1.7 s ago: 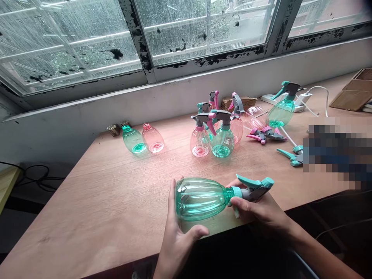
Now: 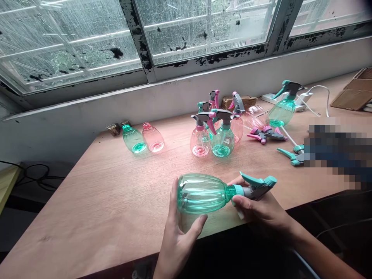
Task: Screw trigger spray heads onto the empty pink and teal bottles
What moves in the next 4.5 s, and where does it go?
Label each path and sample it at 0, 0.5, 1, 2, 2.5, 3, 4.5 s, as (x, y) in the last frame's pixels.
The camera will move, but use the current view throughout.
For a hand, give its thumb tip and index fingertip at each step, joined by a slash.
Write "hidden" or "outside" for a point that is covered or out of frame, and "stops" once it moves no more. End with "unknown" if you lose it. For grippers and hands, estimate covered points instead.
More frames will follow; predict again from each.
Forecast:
left hand: (201, 213)/(175, 181) (201, 213)/(175, 181) (201, 214)/(173, 181) (208, 221)/(174, 181) (206, 221)/(176, 181) (200, 214)/(178, 180) (192, 210)/(177, 182)

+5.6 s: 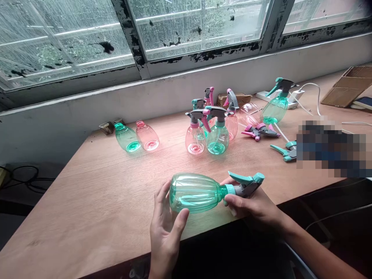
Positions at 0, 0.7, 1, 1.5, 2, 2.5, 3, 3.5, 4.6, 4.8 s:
left hand: (184, 206)/(171, 184) (191, 212)/(170, 184) (191, 210)/(172, 182) (191, 210)/(170, 182) (189, 210)/(171, 181) (189, 209)/(172, 183) (182, 208)/(172, 182) (182, 206)/(172, 182) (178, 201)/(170, 183) (178, 202)/(180, 186)
right hand: (225, 198)/(222, 190) (226, 193)/(224, 186) (225, 193)/(223, 187) stops

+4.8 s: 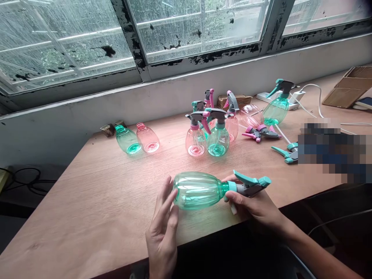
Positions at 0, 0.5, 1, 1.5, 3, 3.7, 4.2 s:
teal plastic bottle: (198, 191) (198, 192) (198, 193) (198, 200) (199, 204) (201, 205) (194, 211)
teal and grey trigger spray head: (251, 185) (251, 188) (252, 187) (251, 187) (248, 186) (248, 183) (257, 225)
left hand: (178, 206)/(179, 189) (179, 202)/(177, 185) (184, 205)/(174, 183) (192, 216)/(176, 184) (205, 226)/(171, 182) (202, 222)/(175, 183) (169, 206)/(177, 185)
right hand: (225, 193)/(223, 187) (226, 193)/(223, 185) (227, 195)/(223, 187) (228, 198)/(224, 192) (228, 197)/(227, 196) (229, 193)/(233, 200) (225, 224)/(223, 205)

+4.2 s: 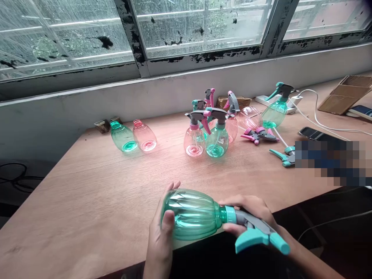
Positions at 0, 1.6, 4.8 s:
teal plastic bottle: (192, 215) (211, 214) (199, 161)
teal and grey trigger spray head: (257, 231) (263, 187) (196, 134)
teal plastic bottle: (123, 137) (123, 137) (190, 203)
left hand: (166, 209)/(174, 186) (176, 229)/(180, 203) (171, 227)/(172, 204)
right hand: (223, 229)/(222, 209) (229, 183)/(232, 191) unknown

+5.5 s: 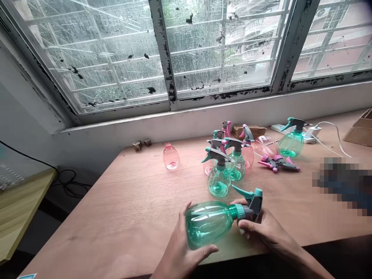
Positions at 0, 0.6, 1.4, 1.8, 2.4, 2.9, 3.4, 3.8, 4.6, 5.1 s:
teal plastic bottle: (209, 223) (213, 222) (217, 226) (216, 224) (216, 223) (217, 223) (218, 227) (219, 224) (216, 229) (216, 227)
teal and grey trigger spray head: (249, 204) (256, 211) (259, 208) (259, 210) (258, 209) (259, 209) (260, 210) (262, 209) (261, 213) (262, 214)
left hand: (213, 248)/(192, 202) (207, 245)/(190, 199) (208, 245)/(190, 199) (208, 245)/(191, 200) (212, 249)/(187, 197) (212, 253)/(187, 198) (213, 255)/(190, 199) (210, 249)/(193, 200) (212, 257)/(191, 201) (210, 252)/(191, 200)
right hand: (238, 220)/(232, 208) (240, 222)/(240, 218) (242, 218)/(242, 215) (241, 222)/(239, 216) (242, 221)/(241, 215) (242, 221)/(241, 216) (242, 220)/(242, 215) (244, 218)/(241, 212) (244, 227)/(241, 218) (243, 226)/(241, 219)

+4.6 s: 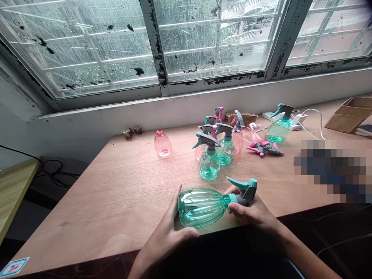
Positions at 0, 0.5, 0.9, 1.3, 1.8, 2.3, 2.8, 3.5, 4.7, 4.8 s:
left hand: (199, 231)/(181, 185) (197, 228)/(180, 184) (197, 226)/(181, 184) (198, 230)/(179, 183) (198, 230)/(180, 184) (197, 230)/(183, 186) (196, 228)/(183, 186) stops

